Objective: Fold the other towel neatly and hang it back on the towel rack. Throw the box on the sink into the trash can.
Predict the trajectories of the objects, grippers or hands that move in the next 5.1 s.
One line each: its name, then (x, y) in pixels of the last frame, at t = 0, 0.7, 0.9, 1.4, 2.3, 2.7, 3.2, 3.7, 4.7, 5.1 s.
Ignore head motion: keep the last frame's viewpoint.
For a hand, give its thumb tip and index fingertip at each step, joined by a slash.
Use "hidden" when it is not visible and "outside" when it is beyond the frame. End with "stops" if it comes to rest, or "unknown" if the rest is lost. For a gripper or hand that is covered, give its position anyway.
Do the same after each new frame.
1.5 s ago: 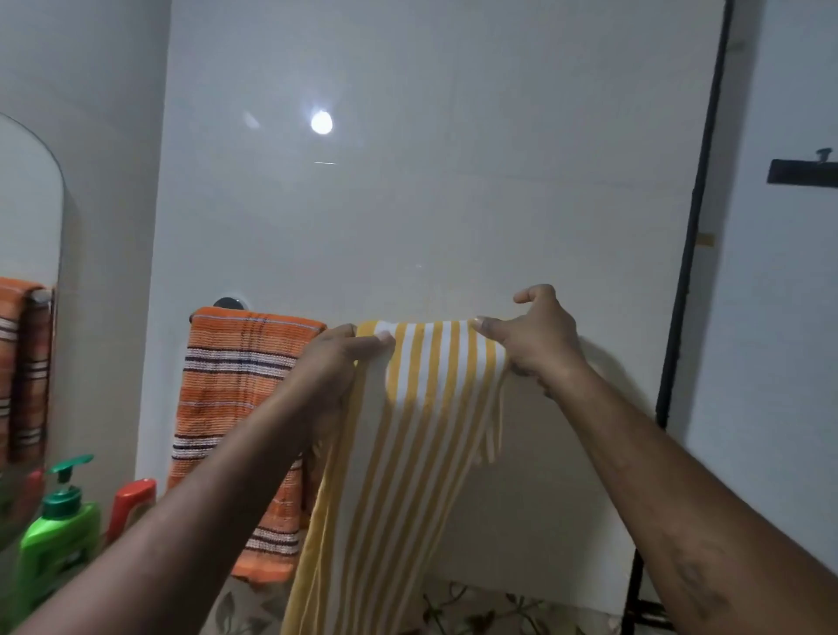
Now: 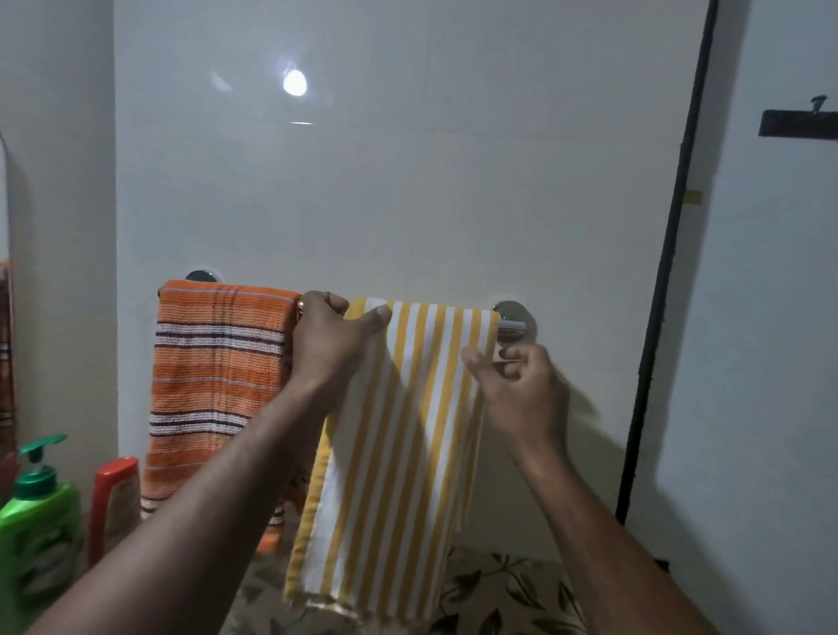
yellow and white striped towel: (393, 458) (413, 452) (421, 444) (430, 427) (426, 412) (428, 408) (434, 394) (422, 384) (376, 489) (376, 489)
left hand: (383, 298)/(344, 298) (392, 308)/(368, 293) (392, 378)/(356, 330) (402, 506)/(397, 502) (376, 526)/(378, 513) (372, 526)/(370, 515) (358, 517)/(358, 524) (362, 531)/(341, 533) outside outside
right hand: (469, 346)/(498, 356) (484, 299)/(510, 310) (496, 345)/(515, 354) (451, 492)/(467, 480) (447, 532)/(464, 528) (451, 536)/(462, 528) (454, 529)/(463, 524) (457, 540)/(474, 531) outside outside

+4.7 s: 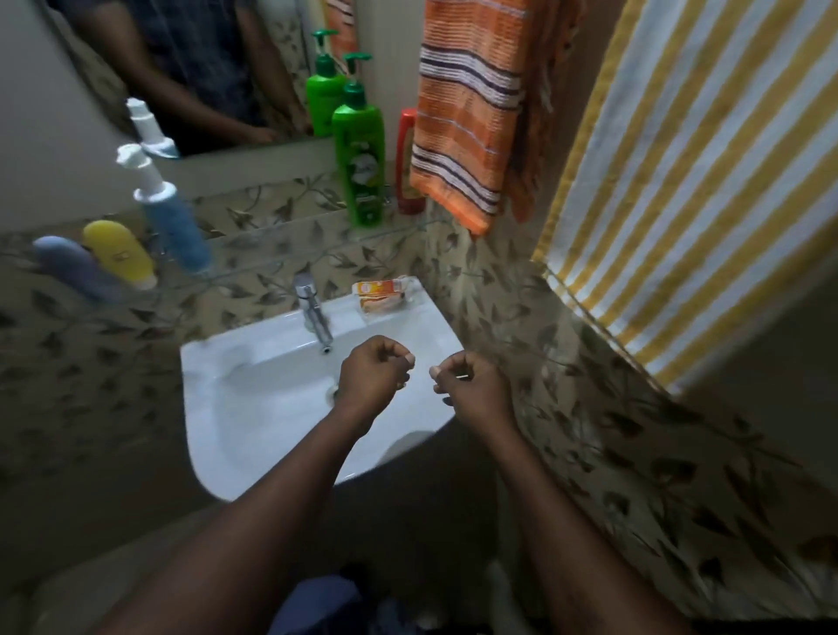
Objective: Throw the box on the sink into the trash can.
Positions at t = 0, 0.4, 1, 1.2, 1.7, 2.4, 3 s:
small orange and white box: (380, 292) (380, 292) (372, 284) (374, 290) (361, 346) (129, 587) (208, 621)
left hand: (404, 359)/(406, 361) (364, 352)/(351, 334) (372, 317)/(352, 276) (369, 314)/(362, 285) (352, 372)/(343, 339) (139, 628)/(109, 606) outside/(189, 632)
right hand: (432, 371)/(441, 376) (370, 339)/(379, 339) (388, 304)/(395, 296) (384, 310)/(387, 302) (385, 354)/(392, 338) (166, 593)/(177, 554) (224, 601)/(233, 586)

